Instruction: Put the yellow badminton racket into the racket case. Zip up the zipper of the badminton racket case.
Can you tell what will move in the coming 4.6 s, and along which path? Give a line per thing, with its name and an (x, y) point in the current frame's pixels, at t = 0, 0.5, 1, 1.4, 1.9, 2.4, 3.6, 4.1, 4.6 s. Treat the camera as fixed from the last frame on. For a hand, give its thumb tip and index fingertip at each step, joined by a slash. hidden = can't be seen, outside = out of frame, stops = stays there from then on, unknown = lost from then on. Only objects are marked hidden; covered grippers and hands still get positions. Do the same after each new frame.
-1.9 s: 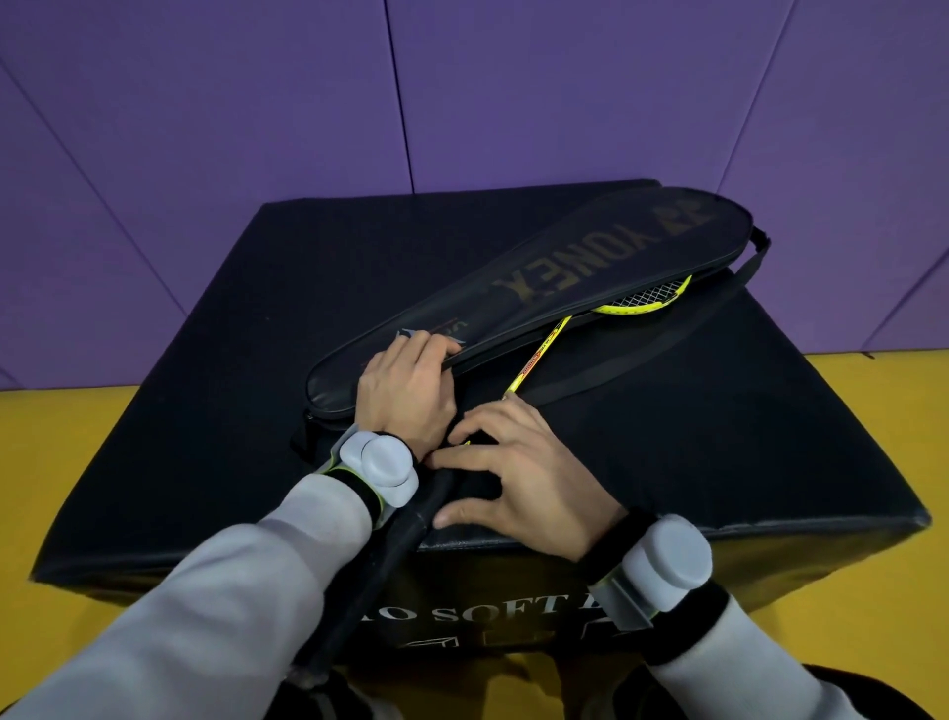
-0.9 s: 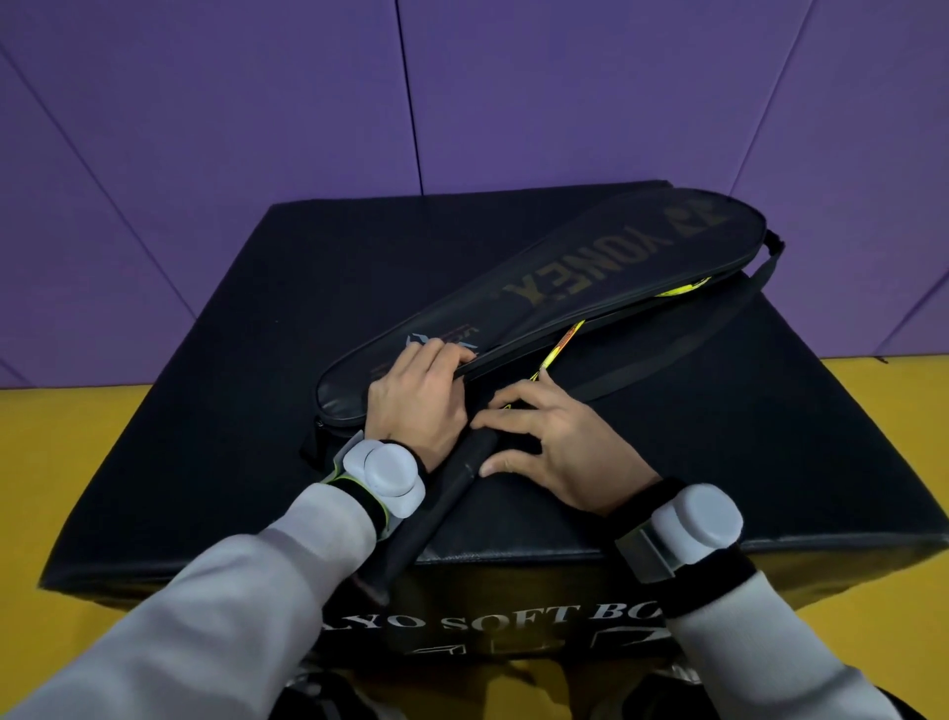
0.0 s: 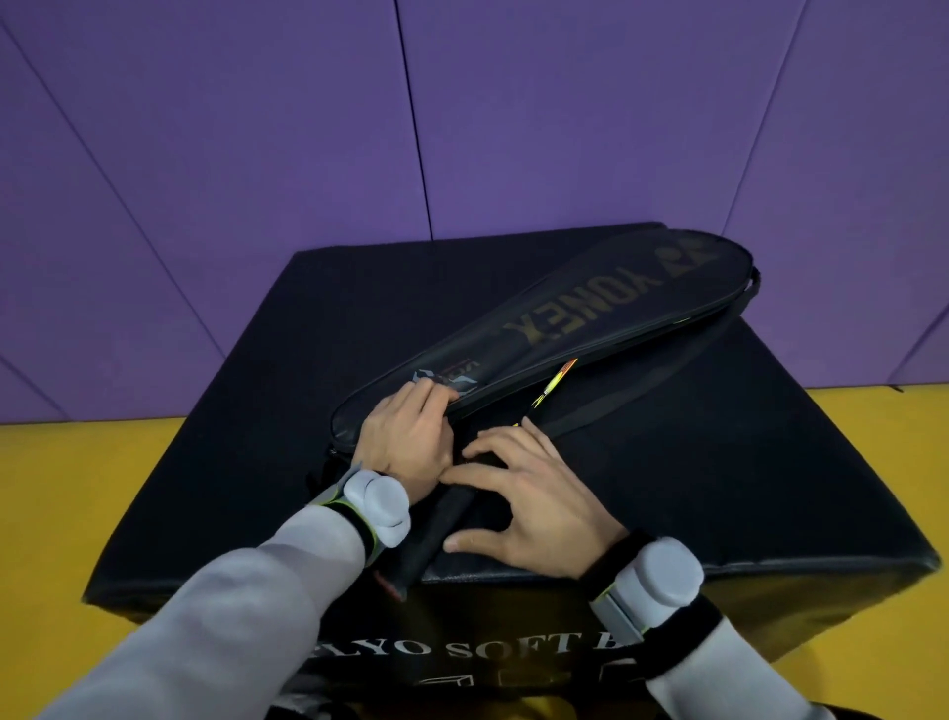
yellow badminton racket: (559, 379) (555, 380) (552, 377) (547, 368) (531, 363) (525, 353) (534, 366) hidden hidden
left hand: (437, 429)/(447, 404) (401, 438)/(407, 403) (377, 427)/(374, 409) (368, 415)/(373, 406) (368, 421)/(377, 410) (356, 435)/(385, 394) (381, 443)/(399, 414) (390, 443)/(403, 408) (385, 448)/(373, 396)
right hand: (444, 537)/(439, 470) (438, 536)/(434, 473) (436, 530)/(435, 475) (440, 485)/(446, 440) (441, 438)/(457, 401) (438, 414)/(460, 383) (449, 430)/(472, 409) (456, 428)/(457, 379) (435, 435)/(441, 418)

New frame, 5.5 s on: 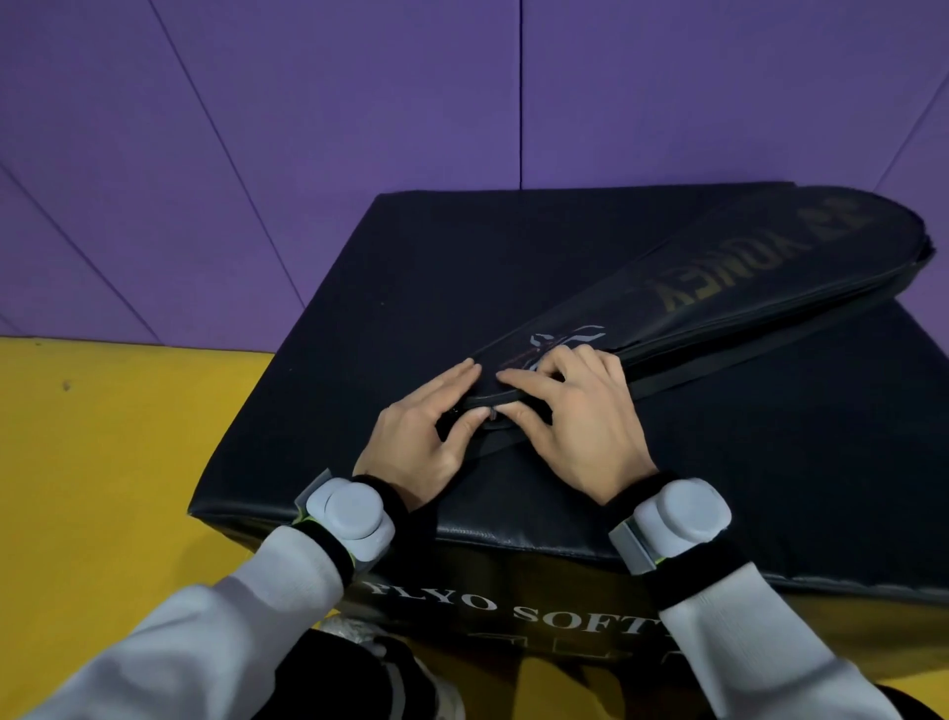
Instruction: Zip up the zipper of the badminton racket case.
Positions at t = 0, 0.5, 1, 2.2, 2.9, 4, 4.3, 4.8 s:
black Yonex racket case: (690, 290) (688, 293) (683, 293) (662, 294) (655, 294) (682, 295) stops
left hand: (481, 412)/(477, 365) (481, 411)/(492, 378) (445, 411)/(473, 371) (422, 413)/(450, 372) (418, 408)/(442, 374) (419, 415)/(455, 384) (423, 418)/(479, 381) (472, 419)/(490, 385)
right hand: (505, 398)/(506, 369) (492, 407)/(514, 382) (487, 410)/(503, 383) (461, 409)/(463, 400) (459, 404)/(461, 400) (474, 431)/(474, 428) (492, 430)/(494, 428) (502, 421)/(503, 421)

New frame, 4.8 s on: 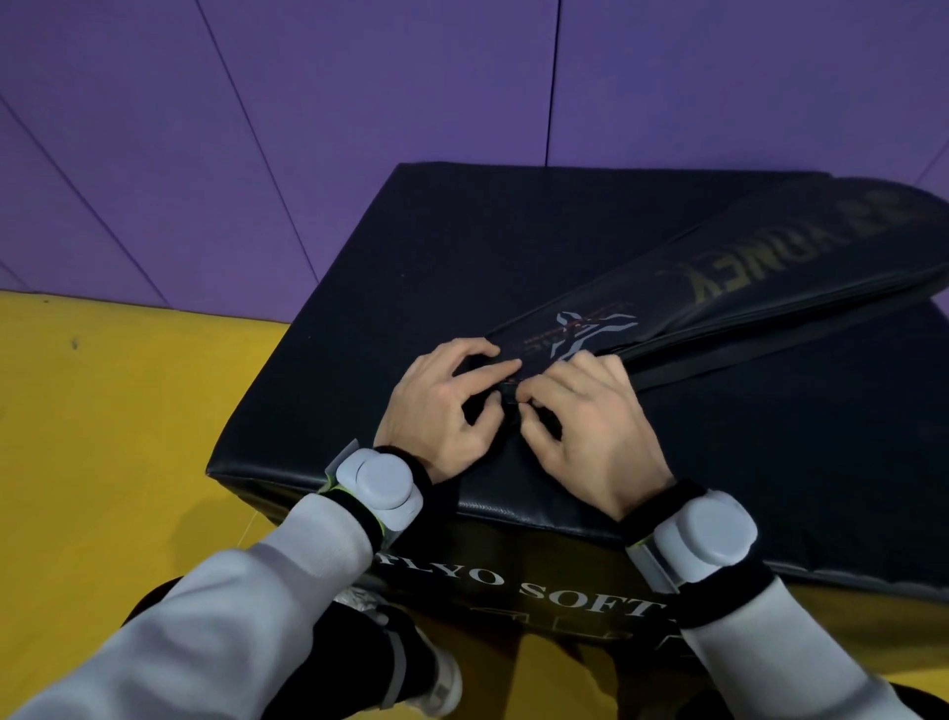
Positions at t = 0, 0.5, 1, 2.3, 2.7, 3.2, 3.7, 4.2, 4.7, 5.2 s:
black Yonex racket case: (722, 279) (720, 279) (725, 280) (721, 280) (723, 278) (720, 279) (706, 278) (664, 301) (663, 307) (655, 303)
left hand: (495, 395)/(515, 362) (507, 392)/(514, 370) (507, 392)/(516, 370) (515, 394)/(524, 372) (511, 392)/(520, 371) (513, 389)/(523, 371) (498, 381)/(511, 364) (493, 384)/(494, 371) (494, 378)/(496, 372) (482, 370)/(486, 367)
right hand: (527, 399)/(527, 399) (532, 406)/(528, 400) (534, 406)/(535, 400) (574, 388)/(574, 360) (578, 386)/(572, 355) (590, 376)/(583, 342) (601, 370)/(597, 353) (518, 389)/(514, 365) (528, 387)/(544, 384) (580, 369)/(602, 375)

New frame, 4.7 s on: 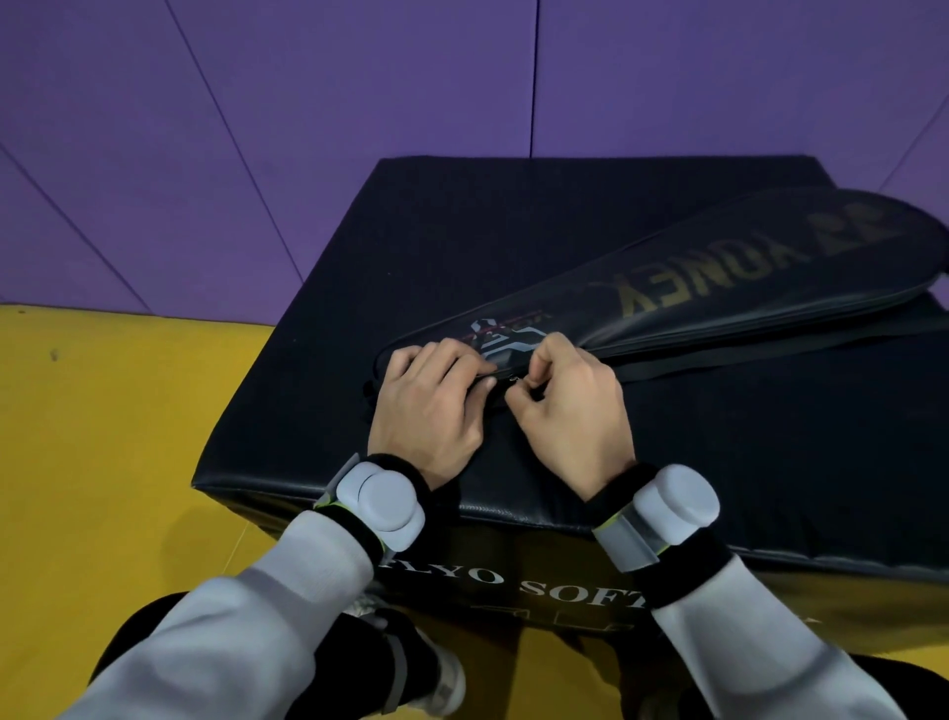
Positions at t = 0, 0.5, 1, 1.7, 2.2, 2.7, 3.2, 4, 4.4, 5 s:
black Yonex racket case: (655, 297) (646, 293) (652, 294) (659, 294) (652, 297) (650, 296) (627, 316) (625, 319) (617, 320) (579, 322)
left hand: (486, 376)/(488, 370) (473, 368)/(477, 365) (481, 381)/(502, 350) (530, 367)/(535, 346) (526, 359)/(530, 347) (518, 350)/(523, 341) (548, 368)/(535, 357) (540, 364)/(528, 360) (529, 356)/(519, 355) (542, 377)/(543, 354)
right hand: (521, 384)/(536, 381) (573, 363)/(595, 368) (572, 367)/(578, 367) (573, 373)/(582, 389) (579, 365)/(590, 373) (629, 354)/(642, 360) (598, 373)/(607, 378) (649, 370)/(667, 387) (668, 373)/(681, 382) (612, 382)/(623, 391)

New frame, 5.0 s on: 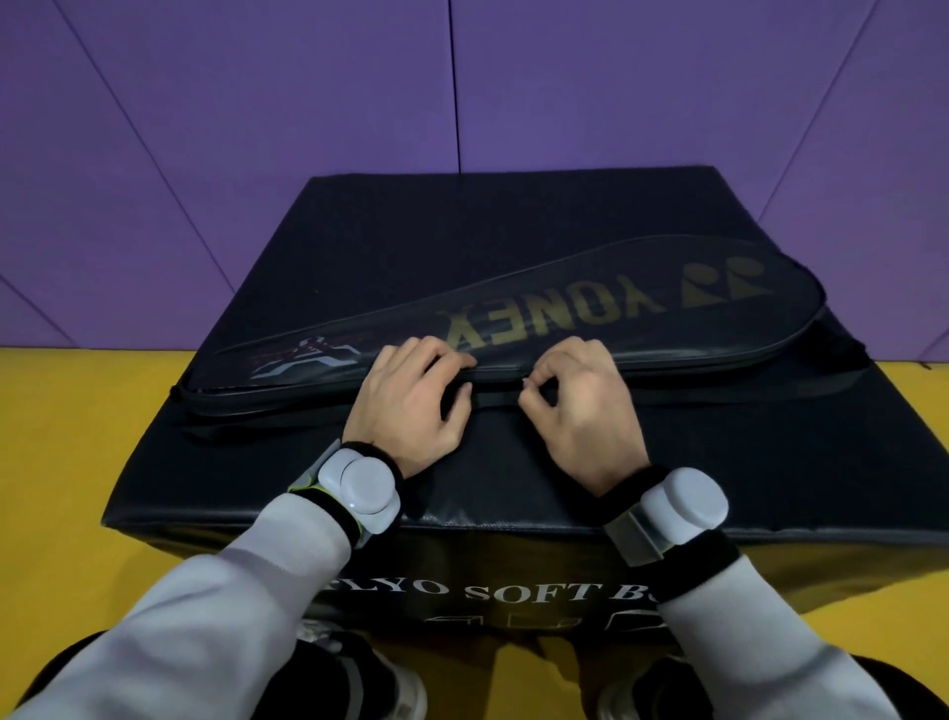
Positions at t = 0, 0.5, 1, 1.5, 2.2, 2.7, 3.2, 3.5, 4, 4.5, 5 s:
black Yonex racket case: (495, 328) (474, 330) (475, 330) (471, 329) (471, 325) (468, 319) (469, 323) stops
left hand: (464, 383)/(464, 361) (468, 380)/(474, 371) (472, 381)/(464, 375) (446, 379)/(453, 374) (447, 366)/(435, 362) (443, 353)/(433, 350) (452, 357)/(439, 353) (452, 357)/(439, 355) (458, 365)/(449, 363) (448, 362)/(442, 361) (467, 374)/(464, 355)
right hand: (530, 383)/(540, 391) (502, 392)/(516, 402) (512, 392)/(528, 403) (487, 383)/(494, 394) (511, 364)/(515, 362) (505, 373)/(526, 353) (493, 362)/(498, 359) (503, 366)/(505, 378) (493, 376)/(511, 398) (553, 362)/(575, 387) (548, 369)/(551, 380)

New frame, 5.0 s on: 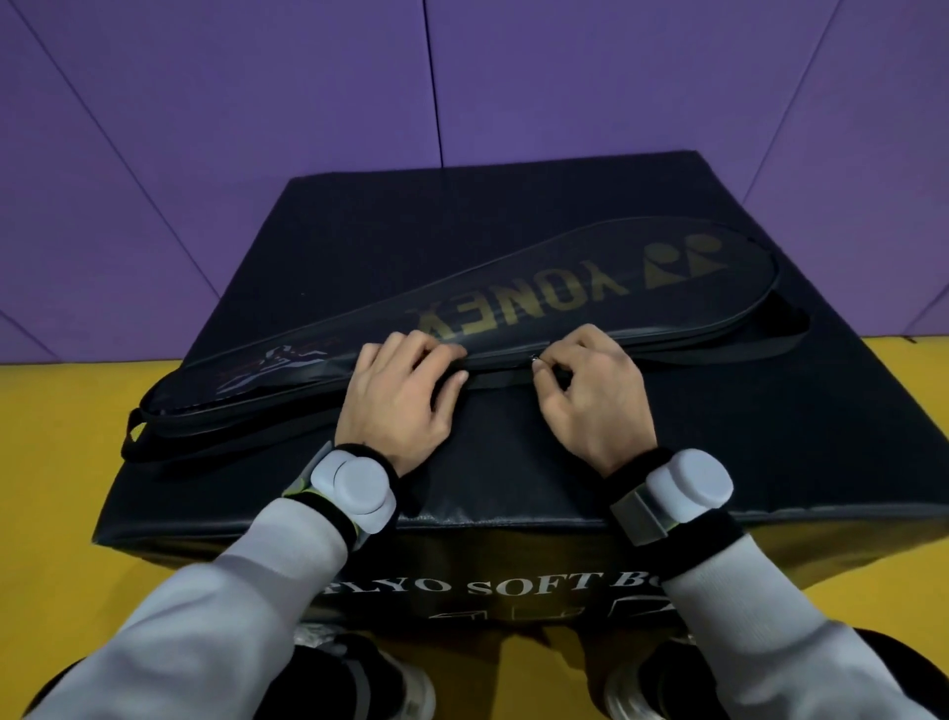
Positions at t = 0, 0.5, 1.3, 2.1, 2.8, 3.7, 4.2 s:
black Yonex racket case: (464, 322) (441, 332) (438, 334) (427, 337) (430, 339) (438, 338) (477, 291)
left hand: (459, 371)/(455, 352) (472, 376)/(470, 368) (467, 370)/(462, 365) (455, 366)/(450, 364) (461, 378)/(454, 381) (329, 413)/(321, 390) (368, 327)/(370, 310)
right hand: (541, 362)/(544, 373) (517, 383)/(529, 402) (531, 379)/(539, 401) (661, 364)/(678, 391) (776, 352)/(773, 374) (586, 397)/(581, 364) (616, 350)/(607, 327)

